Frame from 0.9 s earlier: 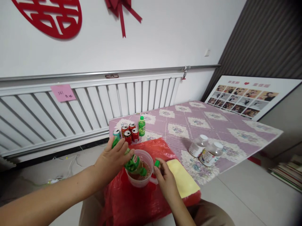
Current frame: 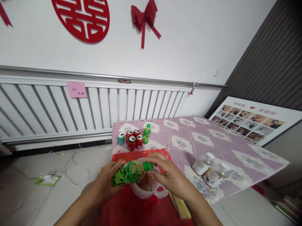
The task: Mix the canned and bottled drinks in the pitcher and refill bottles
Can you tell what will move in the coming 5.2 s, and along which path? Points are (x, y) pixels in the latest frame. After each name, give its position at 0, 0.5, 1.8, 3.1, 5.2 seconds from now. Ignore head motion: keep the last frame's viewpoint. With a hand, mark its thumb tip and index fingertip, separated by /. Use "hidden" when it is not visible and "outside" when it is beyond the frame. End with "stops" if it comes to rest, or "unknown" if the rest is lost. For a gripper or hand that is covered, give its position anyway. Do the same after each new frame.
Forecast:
green tea bottle: (130, 173) (130, 173) (130, 167) (133, 152) (147, 134)
green bottle cap: (150, 166) (146, 161) (145, 158) (148, 144) (148, 126)
left hand: (120, 183)/(126, 163) (121, 184)/(125, 164) (120, 175)/(121, 159) (125, 159)/(124, 146) unknown
right hand: (153, 170)/(142, 162) (144, 165)/(139, 161) (143, 154)/(150, 162) (145, 159)/(145, 143) (168, 142)/(168, 135)

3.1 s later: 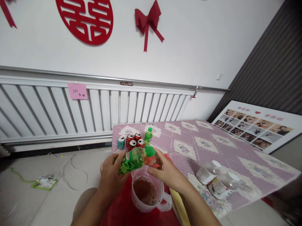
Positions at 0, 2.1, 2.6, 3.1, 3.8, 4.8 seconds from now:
green tea bottle: (134, 159) (149, 139) stops
green bottle cap: (151, 151) (150, 130) stops
clear bottle with pink and white label: (208, 173) (208, 173) (208, 175) (188, 151) (125, 169) (126, 174)
white bottle cap: (216, 164) (216, 164) (209, 155) (201, 145) (139, 161) (139, 170)
right hand: (147, 169)/(147, 150) (170, 148)/(171, 140) (210, 165)/(213, 165) (195, 146)/(196, 140) (135, 165)/(132, 151) (137, 175)/(136, 154)

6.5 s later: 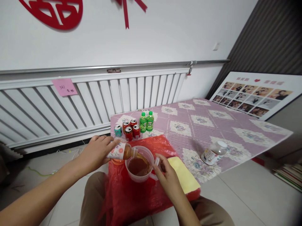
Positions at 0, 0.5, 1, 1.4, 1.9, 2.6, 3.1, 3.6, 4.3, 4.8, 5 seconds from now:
clear bottle with pink and white label: (121, 151) (124, 151) (131, 148) (138, 152) (129, 147) (123, 154) (121, 154) (143, 123) (146, 129) stops
white bottle cap: (157, 161) (157, 161) (156, 161) (157, 161) (158, 158) (137, 150) (133, 147) (159, 118) (148, 123) stops
left hand: (110, 154)/(120, 141) (111, 150)/(123, 141) (123, 141)/(132, 139) (135, 142)/(139, 142) (120, 149)/(130, 138) (117, 165)/(122, 143) (114, 160)/(114, 147) (113, 164)/(119, 165) (122, 177)/(123, 174) unknown
right hand: (154, 164)/(154, 156) (154, 164)/(154, 155) (154, 164)/(154, 154) (154, 164)/(154, 154) (157, 161)/(157, 152) (139, 155)/(130, 144) (131, 153)/(130, 149) (155, 119)/(156, 114) (146, 123)/(147, 120) (190, 129)/(193, 123) (213, 140)/(219, 136)

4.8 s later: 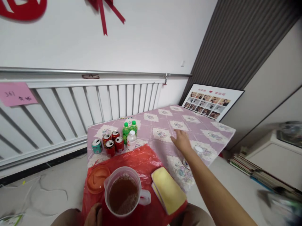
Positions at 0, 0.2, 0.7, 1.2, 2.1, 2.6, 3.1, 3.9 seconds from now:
clear bottle with yellow and white label: (191, 159) (191, 159) (187, 153) (125, 150) (89, 184) (95, 184) stops
white bottle cap: (198, 150) (197, 149) (195, 146) (147, 135) (95, 173) (104, 174) (130, 162) (137, 172)
right hand: (171, 136)/(172, 130) (190, 145)/(194, 140) (189, 147)/(191, 141) (140, 139)/(140, 129) (96, 174)/(97, 169) (104, 175)/(109, 173) (127, 166)/(127, 153) (134, 176)/(136, 164)

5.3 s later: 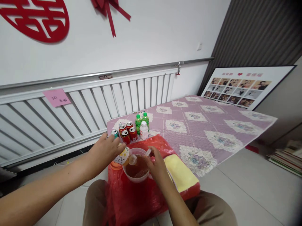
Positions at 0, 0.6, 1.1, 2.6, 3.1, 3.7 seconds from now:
clear bottle with yellow and white label: (123, 156) (132, 154) (125, 158) (115, 157) (111, 161) (110, 162)
white bottle cap: (148, 152) (149, 152) (149, 152) (120, 149) (115, 150) (117, 151)
left hand: (114, 148)/(121, 148) (127, 148)/(132, 147) (117, 150)/(125, 149) (114, 168)/(116, 146) (108, 178)/(118, 151) (108, 175)/(116, 153)
right hand: (146, 155)/(147, 147) (146, 155)/(147, 146) (146, 155)/(147, 147) (129, 153)/(120, 146) (125, 154)/(116, 149) (125, 158)/(121, 149)

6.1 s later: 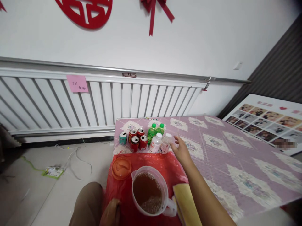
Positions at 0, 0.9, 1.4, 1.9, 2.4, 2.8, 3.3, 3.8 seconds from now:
orange pitcher lid: (122, 168) (122, 168) (121, 167) (119, 167) (116, 159) (125, 155) (146, 167) (150, 167)
right hand: (170, 143)/(172, 136) (163, 198)/(162, 182) (162, 196)/(163, 182) (163, 195)/(163, 182) (162, 195)/(163, 183) (168, 198)/(171, 179) (164, 200)/(159, 173) (165, 192)/(161, 174)

